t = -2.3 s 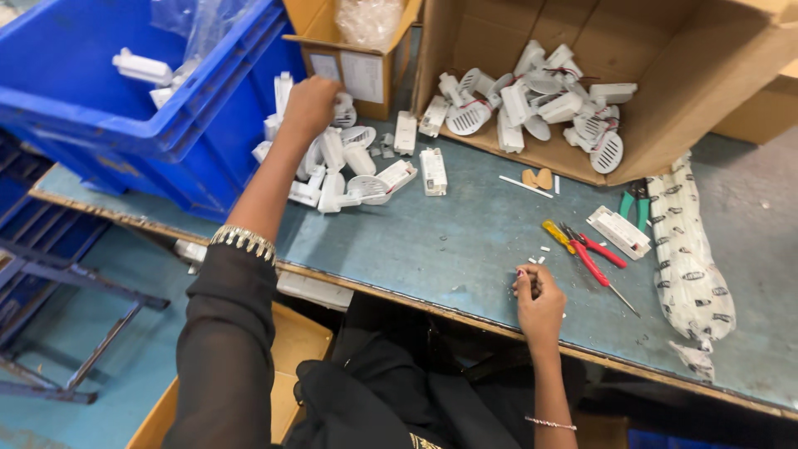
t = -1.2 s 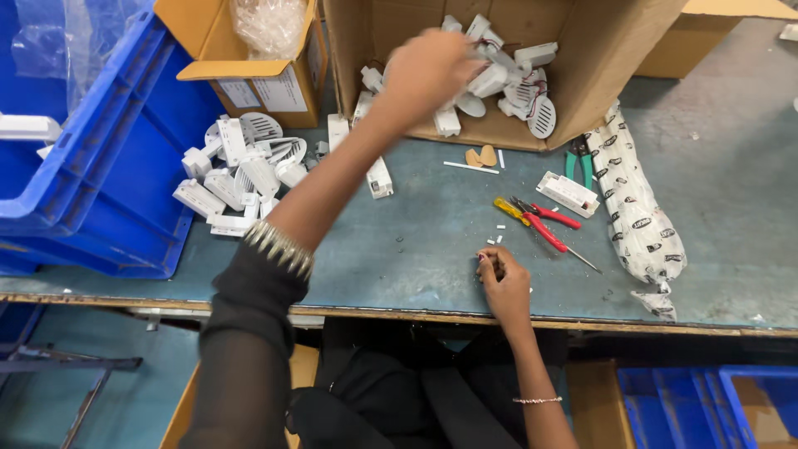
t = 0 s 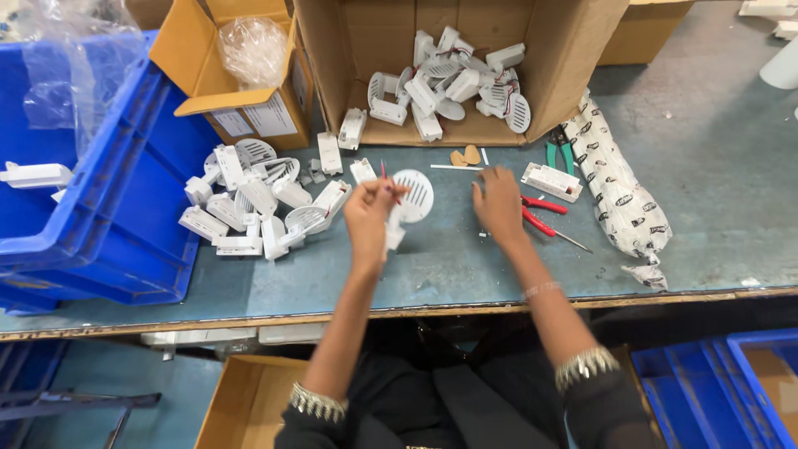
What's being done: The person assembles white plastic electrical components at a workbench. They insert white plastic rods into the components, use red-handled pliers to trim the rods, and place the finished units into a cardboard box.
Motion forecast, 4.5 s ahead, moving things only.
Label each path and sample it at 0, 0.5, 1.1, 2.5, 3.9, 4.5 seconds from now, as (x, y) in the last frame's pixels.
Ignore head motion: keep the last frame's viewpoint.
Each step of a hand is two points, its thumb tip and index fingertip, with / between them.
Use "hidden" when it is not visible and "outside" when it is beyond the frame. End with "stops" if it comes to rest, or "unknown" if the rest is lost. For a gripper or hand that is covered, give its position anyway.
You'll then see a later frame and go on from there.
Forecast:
white component with round grille: (407, 205) (375, 242) (382, 239) (382, 241) (419, 229) (419, 226)
thin white plastic rod: (456, 167) (464, 146) (464, 173) (464, 188) (457, 189) (443, 212)
left hand: (386, 184)/(391, 184) (429, 218)/(432, 213) (431, 224)/(437, 218) (439, 229)/(439, 223) (434, 232)/(431, 206) (412, 221)/(414, 196)
right hand: (474, 188)/(478, 177) (474, 170)/(472, 165) (455, 194)/(450, 191) (452, 213)/(448, 210) (445, 218)/(439, 212) (430, 230)/(428, 234)

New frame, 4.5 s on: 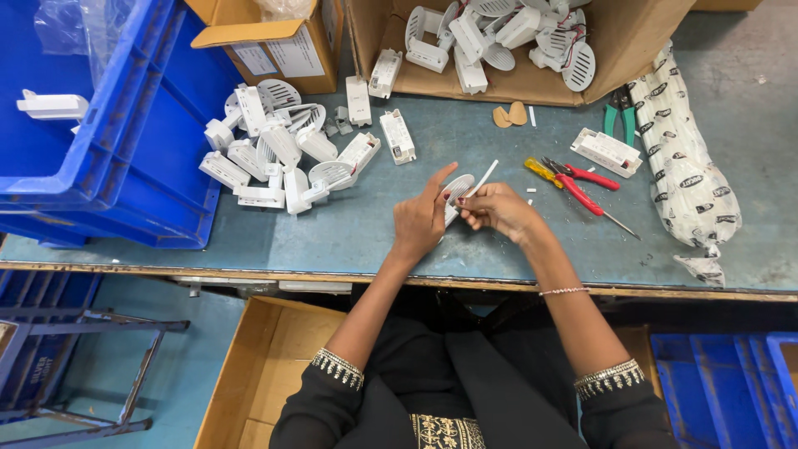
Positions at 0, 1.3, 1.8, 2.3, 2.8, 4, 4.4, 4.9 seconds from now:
white component with round grille: (454, 200) (450, 203) (453, 200) (454, 201) (324, 67) (248, 106) stops
white rectangular housing: (470, 71) (470, 71) (470, 71) (470, 71) (470, 71) hidden (466, 65) (461, 161)
thin white plastic rod: (480, 181) (475, 190) (470, 198) (466, 198) hidden hidden hidden hidden
left hand: (446, 190)/(450, 163) (444, 194)/(443, 177) (443, 194)/(441, 178) (444, 195)/(443, 178) (303, 78)/(300, 60) (489, 78)/(480, 47) (458, 61)/(454, 48) (454, 174)/(445, 151)
right hand: (463, 200)/(461, 204) (463, 202)/(458, 200) (455, 203)/(454, 205) (463, 196)/(461, 203) (459, 204)/(452, 220) (472, 200)/(464, 218) (469, 201)/(461, 219) (477, 197)/(468, 212)

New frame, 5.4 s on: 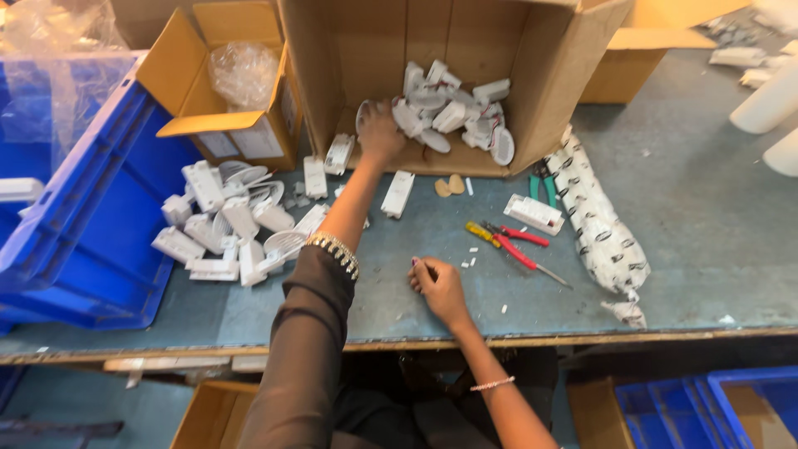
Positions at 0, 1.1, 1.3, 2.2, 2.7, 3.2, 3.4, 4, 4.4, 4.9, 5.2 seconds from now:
white component with round grille: (369, 117) (401, 241) stops
clear plastic bag: (243, 75) (243, 75) (243, 75) (243, 75) (243, 75) (243, 75) (243, 75) (243, 75) (236, 92) (224, 103) (219, 93)
left hand: (404, 134)/(384, 104) (352, 140)/(334, 142) (236, 75)/(230, 77) (250, 115)/(246, 113) (252, 112)/(249, 110) (259, 108)/(256, 107) (256, 106)/(254, 105) (244, 101)/(243, 100) (212, 120)/(213, 120) (212, 113)/(217, 114) (230, 102)/(236, 104)

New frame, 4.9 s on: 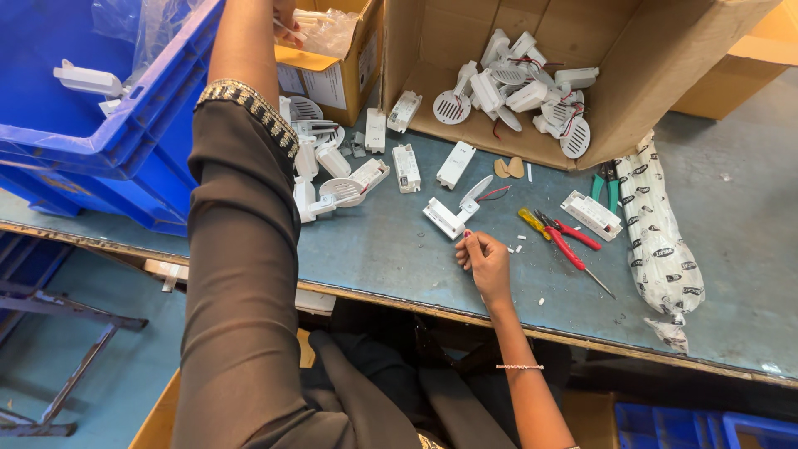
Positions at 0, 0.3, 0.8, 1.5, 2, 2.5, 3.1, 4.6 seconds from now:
thin white plastic rod: hidden hidden hidden (464, 226) (531, 208) (574, 211) (563, 221) (550, 210)
thin white plastic rod: hidden hidden hidden (458, 234) (417, 195) (398, 203) stops
left hand: (291, 42)/(294, 44) (312, 34)/(316, 37) (318, 26)/(316, 33) (453, 246)/(455, 252) (429, 211)/(422, 194) (502, 215)/(507, 209) (514, 235)/(515, 230) (502, 237)/(510, 234)
right hand: (468, 233)/(457, 248) (471, 236)/(460, 251) (473, 231)/(462, 246) (474, 230)/(462, 226) (534, 203)/(526, 198) (558, 216)/(556, 207) (551, 216)/(550, 219) (537, 214)/(529, 213)

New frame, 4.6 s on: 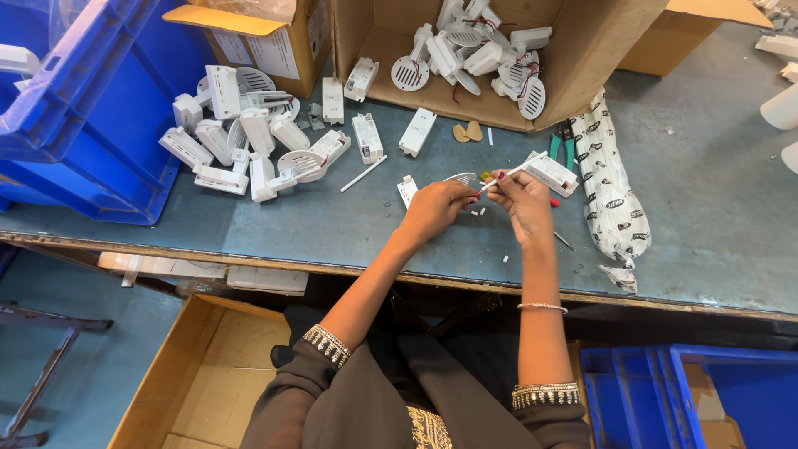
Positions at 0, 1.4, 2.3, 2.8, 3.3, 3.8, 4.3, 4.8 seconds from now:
white component with round grille: (415, 190) (411, 190) (419, 190) (442, 190) (441, 183) (440, 187) stops
thin white plastic rod: (512, 171) (497, 171) (501, 177) (479, 181) (483, 179) (477, 179) (470, 179) (470, 184)
left hand: (468, 200)/(476, 197) (456, 192)/(457, 190) (450, 196)/(460, 185) (442, 185)/(448, 173) (434, 178)/(437, 168) stops
right hand: (499, 175)/(492, 176) (474, 181)/(471, 180) (472, 187)/(469, 185) (456, 189)/(453, 192) (451, 192)/(448, 194) (460, 185)/(455, 181) (449, 182)/(449, 191) (453, 189)/(450, 190)

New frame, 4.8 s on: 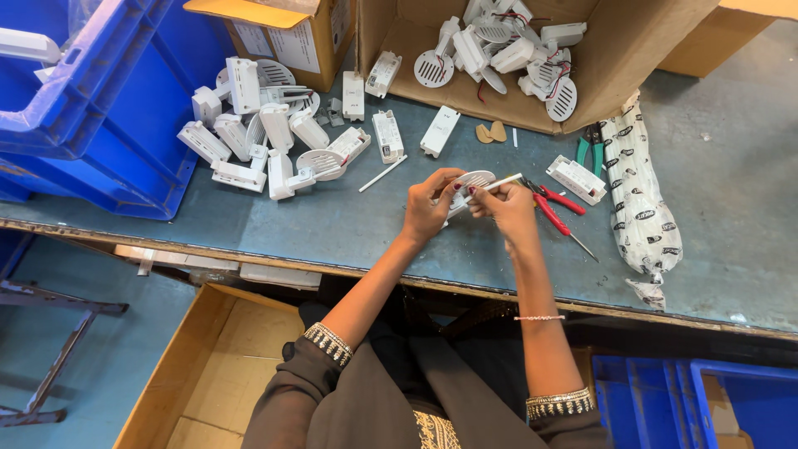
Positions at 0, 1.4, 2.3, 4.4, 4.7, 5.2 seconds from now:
white component with round grille: (464, 192) (467, 195) (461, 180) (434, 189) stops
thin white plastic rod: (494, 186) (476, 199) (479, 180) (470, 180) stops
thin white plastic rod: (383, 173) (383, 173) (383, 173) (383, 173) (383, 173) (409, 162)
left hand: (456, 183)/(462, 175) (460, 187)/(466, 179) (456, 175)/(463, 162) outside (391, 117)/(384, 114) (396, 182)/(390, 173)
right hand: (475, 190)/(472, 191) (484, 201)/(479, 196) (493, 208)/(507, 185) (528, 228)/(526, 220) (524, 228)/(522, 221) (520, 237)/(519, 225)

